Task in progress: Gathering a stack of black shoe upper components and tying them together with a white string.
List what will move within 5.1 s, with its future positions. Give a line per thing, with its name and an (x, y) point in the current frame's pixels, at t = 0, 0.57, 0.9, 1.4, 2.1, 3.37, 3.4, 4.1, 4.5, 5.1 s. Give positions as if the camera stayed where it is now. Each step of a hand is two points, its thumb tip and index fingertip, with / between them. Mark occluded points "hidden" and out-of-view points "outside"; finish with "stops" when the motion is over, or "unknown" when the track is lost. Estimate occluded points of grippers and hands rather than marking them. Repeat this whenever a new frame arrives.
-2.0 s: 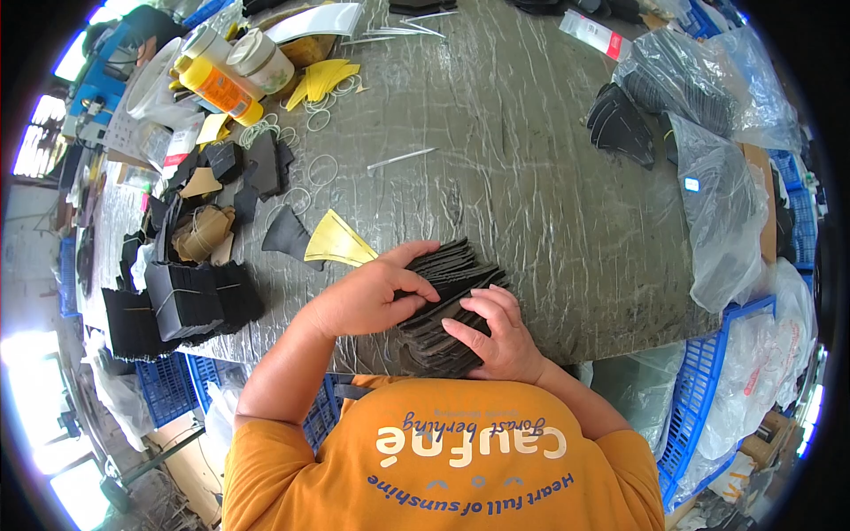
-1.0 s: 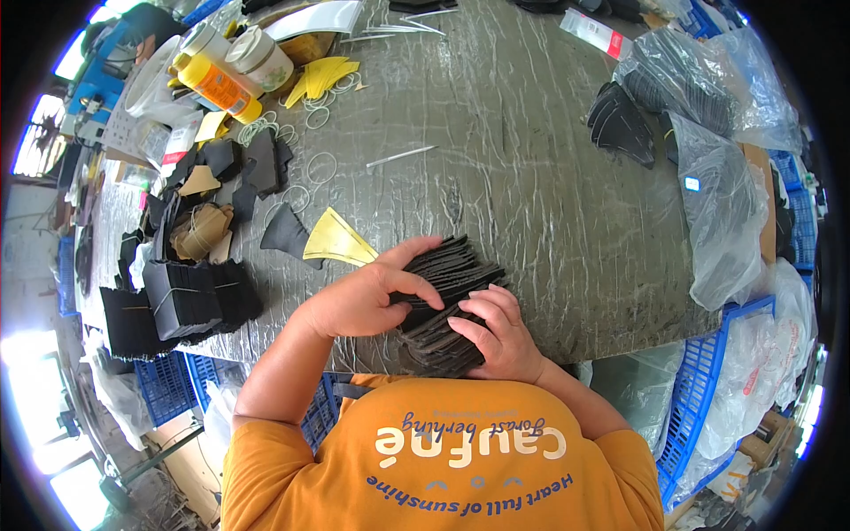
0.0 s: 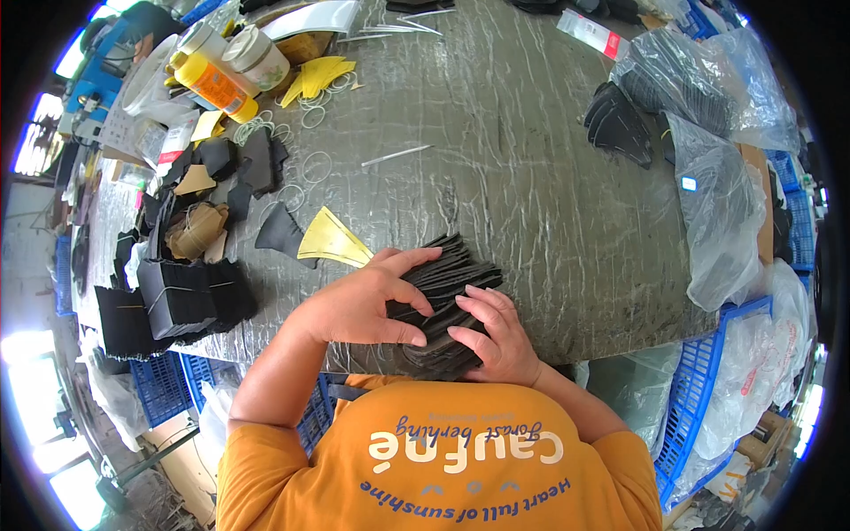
left hand: (410, 339)/(426, 316) (402, 329)/(429, 307) (396, 307)/(418, 294) (404, 336)/(416, 314) (409, 318)/(418, 307) (420, 343)/(423, 317) (420, 343)/(423, 317) (414, 320)/(429, 311) (417, 342)/(431, 313) (410, 322)/(430, 316)
right hand: (455, 367)/(451, 332) (461, 363)/(451, 333) (459, 361)/(448, 326) (459, 363)/(454, 332) (460, 363)/(456, 332) (459, 363)/(439, 342) (459, 363)/(439, 342) (461, 357)/(462, 338) (460, 359)/(456, 337) (461, 355)/(460, 347)

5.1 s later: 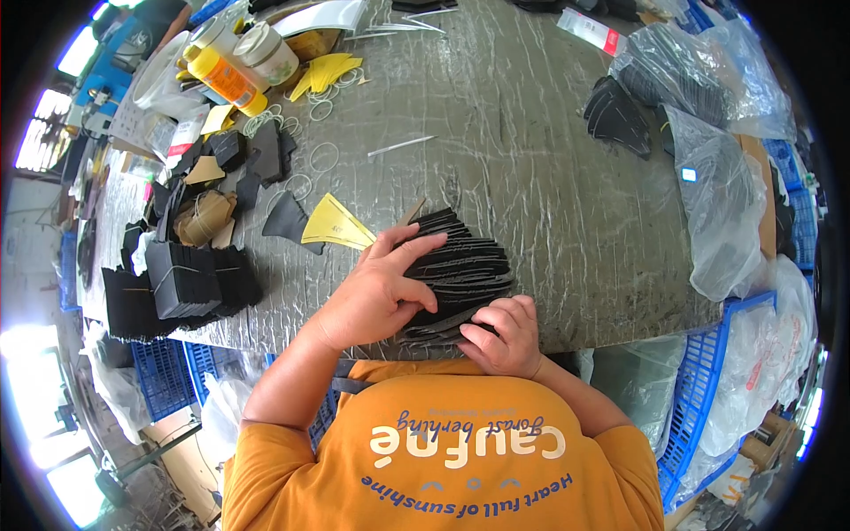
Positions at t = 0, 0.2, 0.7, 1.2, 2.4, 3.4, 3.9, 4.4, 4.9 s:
stack of black shoe upper pieces: (454, 275) (454, 274) (454, 274) (453, 275) (452, 275) (452, 291) (454, 286) (452, 291) (457, 300)
small bunch of black shoe upper pieces: hidden hidden hidden hidden hidden (604, 124) (603, 127) (600, 138) (424, 195)
left hand: (413, 307)/(433, 301) (419, 330)/(429, 307) (421, 316)/(423, 306) (415, 322)/(434, 312) (397, 324)/(432, 311) (372, 289)/(405, 255) (381, 288)/(410, 260) (385, 290)/(412, 261) (414, 302)/(432, 265)
right hand: (464, 343)/(462, 333) (465, 341)/(465, 334) (466, 341)/(466, 334) (466, 345)/(466, 339) (467, 342)/(465, 334) (598, 144)/(614, 122) (607, 146)/(624, 126) (606, 156)/(615, 152) (420, 228)/(416, 180)

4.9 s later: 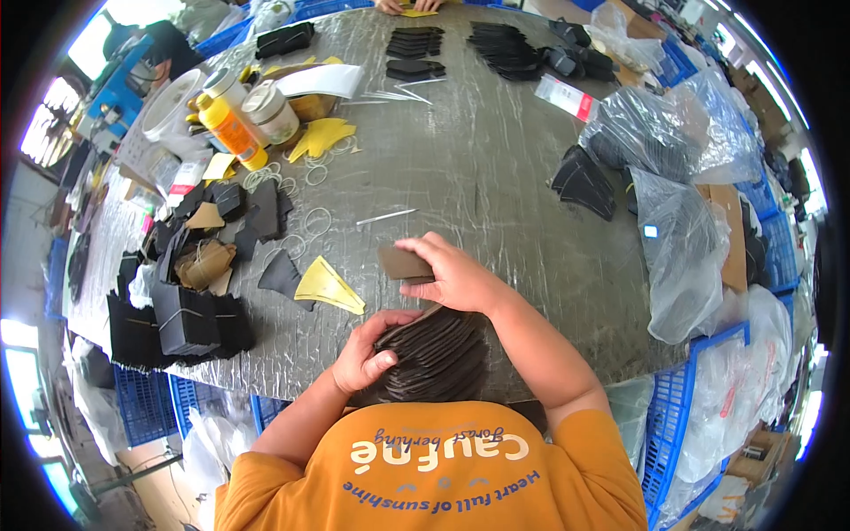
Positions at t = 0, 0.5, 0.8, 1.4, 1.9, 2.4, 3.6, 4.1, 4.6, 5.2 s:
stack of black shoe upper pieces: (432, 356) (427, 356) (424, 352) (402, 317) (415, 310) (410, 308) (400, 315) (401, 317) (414, 290) (407, 289)
small bunch of black shoe upper pieces: (405, 263) (413, 310) hidden hidden hidden hidden hidden hidden hidden hidden
left hand: (394, 357)/(410, 325) (380, 337)/(377, 304) (379, 333)/(393, 306) (367, 283)/(387, 244) (353, 289)/(385, 249) (354, 292)/(378, 257) (359, 295)/(378, 254) (369, 379)/(352, 331) (387, 340)/(366, 319) (377, 346)/(364, 343)
right hand: (400, 292)/(398, 248) (422, 351)/(409, 302) (467, 395)/(434, 335) (425, 354)/(412, 271) (435, 348)/(461, 269) (422, 364)/(445, 277) (412, 365)/(397, 277) (413, 352)/(410, 269) (416, 329)/(424, 243) (407, 338)/(422, 247)

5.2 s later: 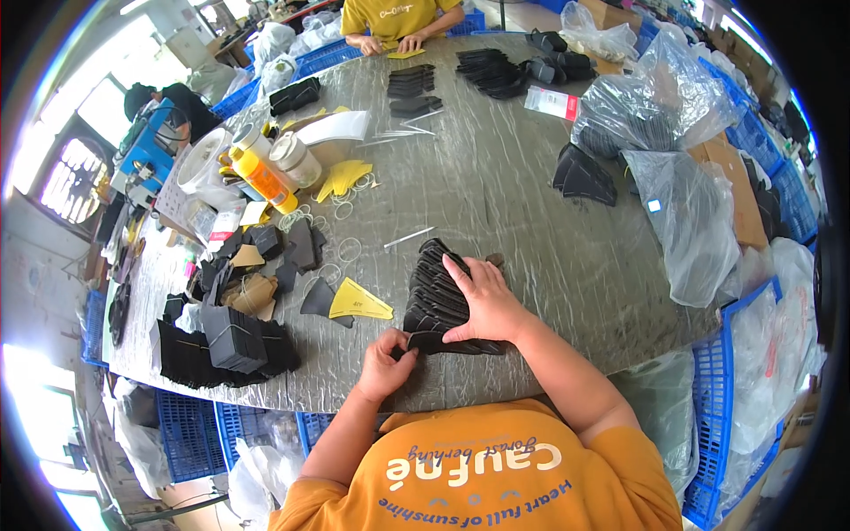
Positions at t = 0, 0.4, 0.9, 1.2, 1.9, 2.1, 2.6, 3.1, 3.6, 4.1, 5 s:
stack of black shoe upper pieces: (438, 300) (442, 299) (441, 300) (434, 327) (446, 347) (433, 344) (432, 353) stops
yellow pattern template: (356, 300) (356, 300) (356, 300) (356, 300) (368, 302) (373, 285) (394, 282) stops
left hand: (417, 357)/(404, 355) (417, 374)/(429, 375) (406, 325)/(384, 288) (389, 287)/(408, 260) (417, 304)/(447, 300) (386, 307)/(427, 304) (381, 321)/(409, 310) (381, 329)/(409, 322) (377, 307)/(407, 301) (366, 314)/(404, 310) (383, 315)/(406, 308)
right hand: (444, 345)/(446, 259) (449, 341)/(448, 257) (457, 352)/(443, 272) (458, 367)/(428, 299) (485, 363)/(458, 292) (460, 370)/(439, 299) (454, 398)/(443, 331) (471, 316)/(463, 310) (461, 322)/(446, 304) (492, 315)/(490, 281) (480, 363)/(478, 323)

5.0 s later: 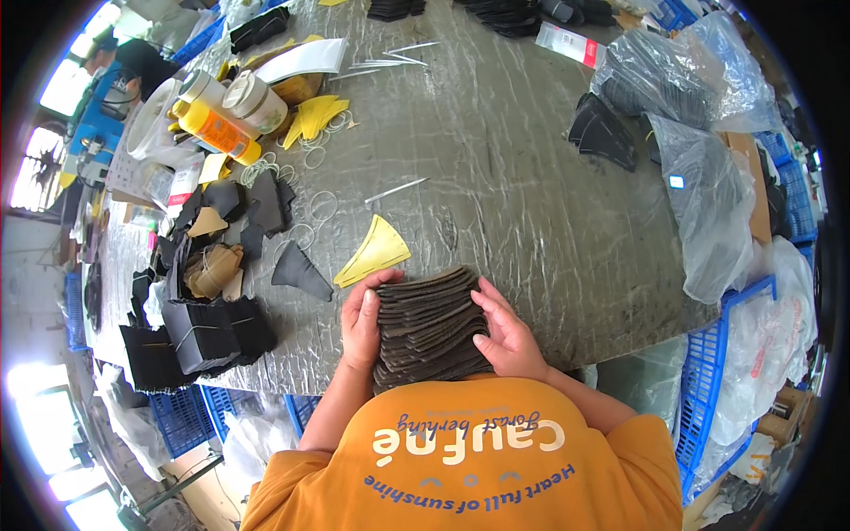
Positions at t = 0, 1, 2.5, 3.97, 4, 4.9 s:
stack of black shoe upper pieces: (428, 329) (422, 330) (418, 279) (432, 282) stops
left hand: (365, 291)/(390, 275) (364, 277)/(391, 275) (389, 339)/(375, 296) (429, 342)/(416, 330) (430, 342)/(418, 331) (425, 349)/(423, 341)
right hand: (475, 338)/(473, 292) (456, 376)/(419, 336) (444, 322)/(432, 233) (438, 332)/(434, 250) (436, 327)/(435, 249) (432, 321)/(438, 240)

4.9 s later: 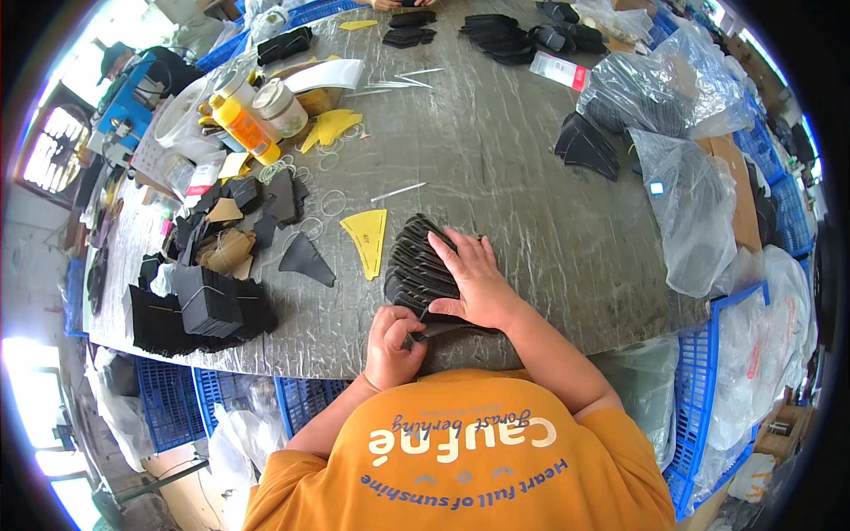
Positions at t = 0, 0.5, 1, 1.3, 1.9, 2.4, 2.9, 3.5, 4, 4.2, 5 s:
left hand: (418, 341)/(416, 330) (393, 335)/(387, 298) (416, 329)/(411, 316) (408, 332)/(400, 314) (404, 326)/(383, 283) (404, 325)/(387, 287) (415, 324)/(406, 302) (400, 331)/(393, 307) (415, 330)/(407, 307) (407, 321)/(400, 298) (400, 234)/(425, 202)

